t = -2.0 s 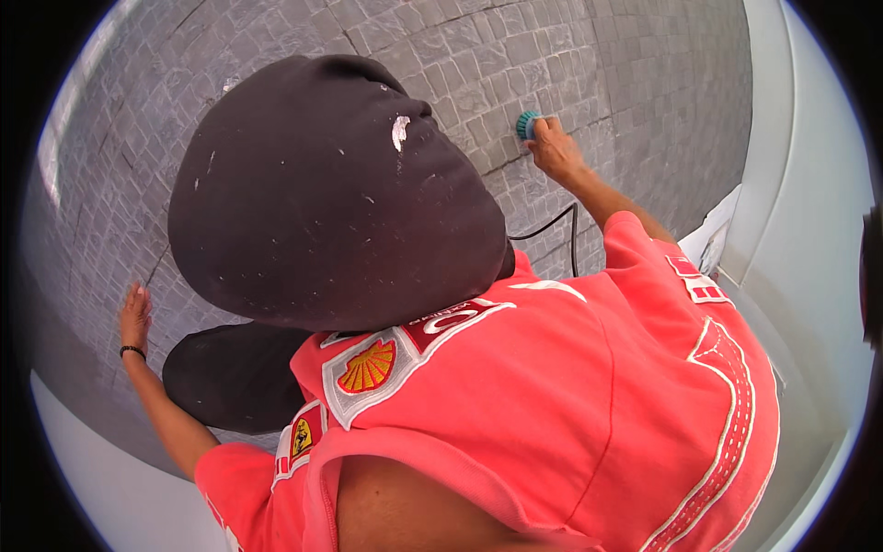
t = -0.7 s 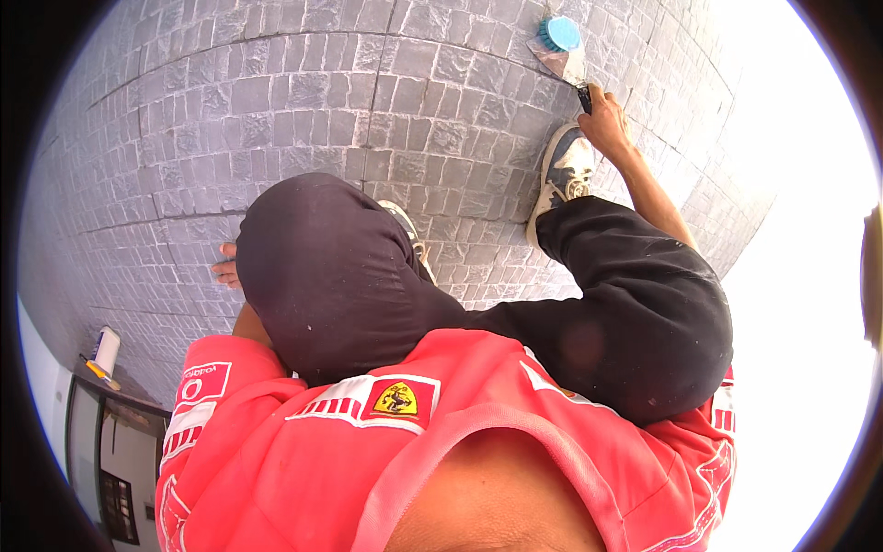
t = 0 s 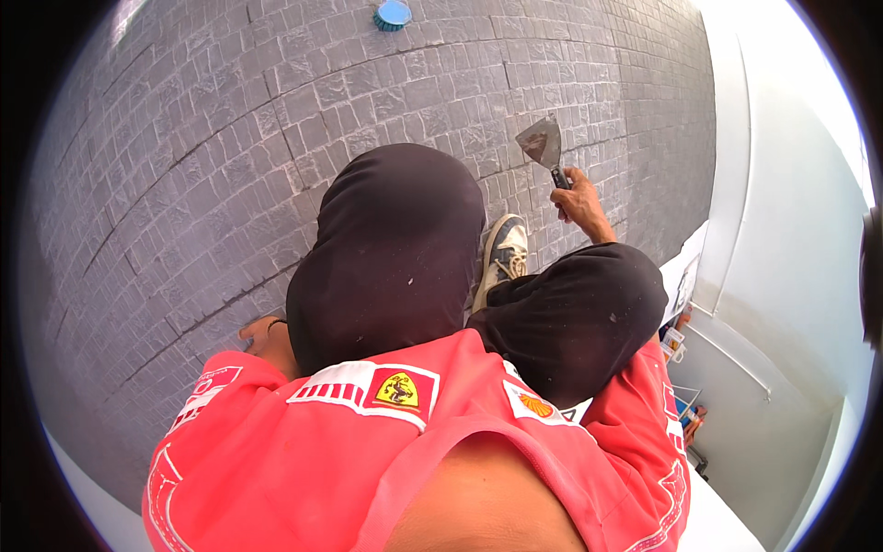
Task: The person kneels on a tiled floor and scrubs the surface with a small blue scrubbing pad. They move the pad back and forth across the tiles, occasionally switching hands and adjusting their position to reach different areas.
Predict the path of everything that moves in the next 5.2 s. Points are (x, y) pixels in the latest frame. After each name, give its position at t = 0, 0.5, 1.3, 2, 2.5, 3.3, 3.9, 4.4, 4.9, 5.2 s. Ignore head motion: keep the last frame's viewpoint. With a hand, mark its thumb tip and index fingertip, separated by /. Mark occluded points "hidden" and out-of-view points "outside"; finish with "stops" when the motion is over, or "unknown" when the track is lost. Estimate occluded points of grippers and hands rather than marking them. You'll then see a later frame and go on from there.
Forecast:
metal scraper with black handle: (546, 150) (577, 187) (579, 188) (580, 188) (581, 185) stops
right hand: (557, 194)/(559, 181) (573, 202)/(571, 201) (571, 199)/(570, 193) (572, 195)/(572, 187) (571, 189)/(573, 185) (573, 190)/(572, 188) (582, 187)/(582, 188) (582, 189)/(580, 192) (581, 186)/(578, 188) (578, 185)/(576, 185)

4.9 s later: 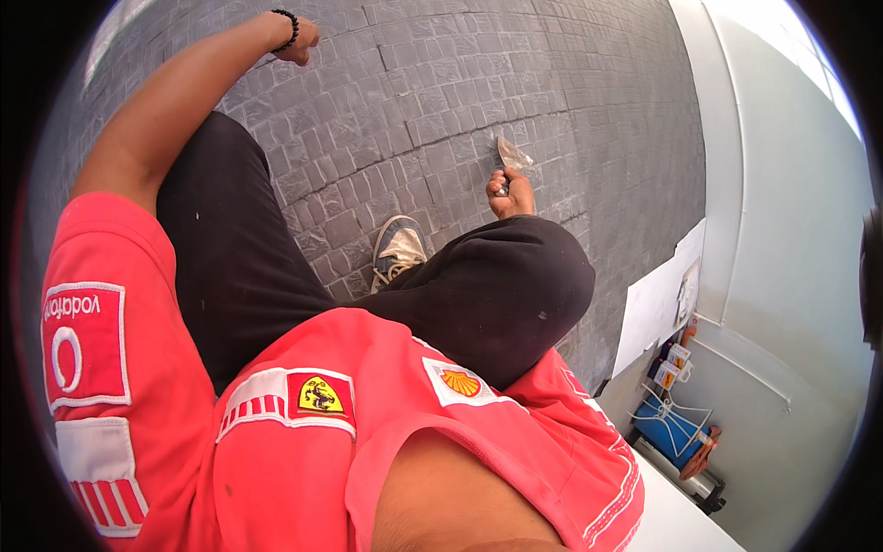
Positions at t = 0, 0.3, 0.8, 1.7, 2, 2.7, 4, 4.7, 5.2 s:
metal scraper with black handle: (512, 161) (508, 164) (509, 161) (504, 162) (504, 163) (501, 166) (501, 155) (498, 163) (492, 169)
left hand: (300, 62)/(304, 45) (295, 63)/(301, 43) (306, 3)/outside (297, 50)/(303, 31) (298, 47)/(300, 26) (286, 48)/(289, 28) (298, 46)/(302, 28) (305, 44)/(309, 22) (304, 45)/(311, 25)
right hand: (505, 171)/(502, 175) (501, 171)/(500, 173) (503, 168)/(500, 169) (498, 170)/(498, 170) (498, 171)/(496, 173) (492, 178)/(490, 181) (499, 163)/(496, 165) (495, 171)/(491, 173) (485, 171)/(483, 174)

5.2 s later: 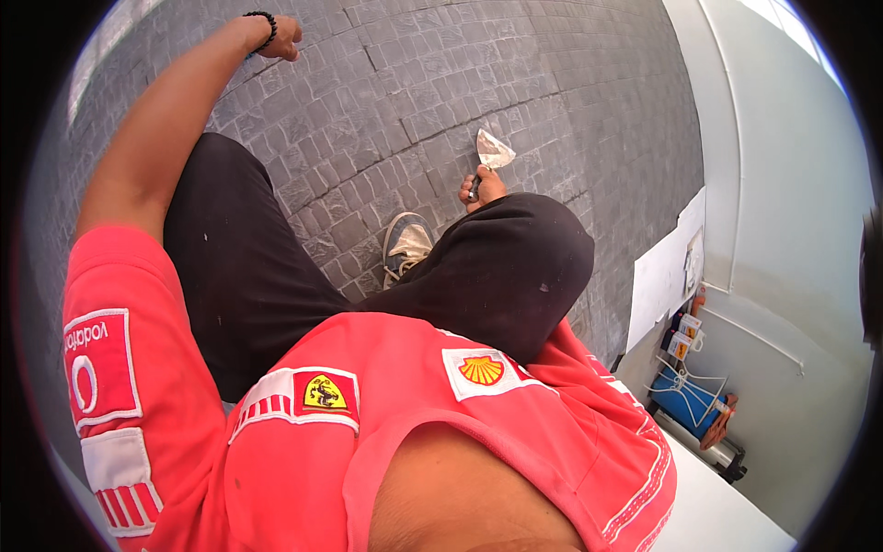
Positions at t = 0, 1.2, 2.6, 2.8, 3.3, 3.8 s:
metal scraper with black handle: (490, 157) (490, 149) (478, 134) (473, 135) (477, 131) (488, 163)
right hand: (483, 160)/(481, 163) (480, 155)/(479, 158) (489, 159)/(489, 147) (487, 163)/(488, 152) (488, 164)/(489, 148) (485, 194)/(490, 172)

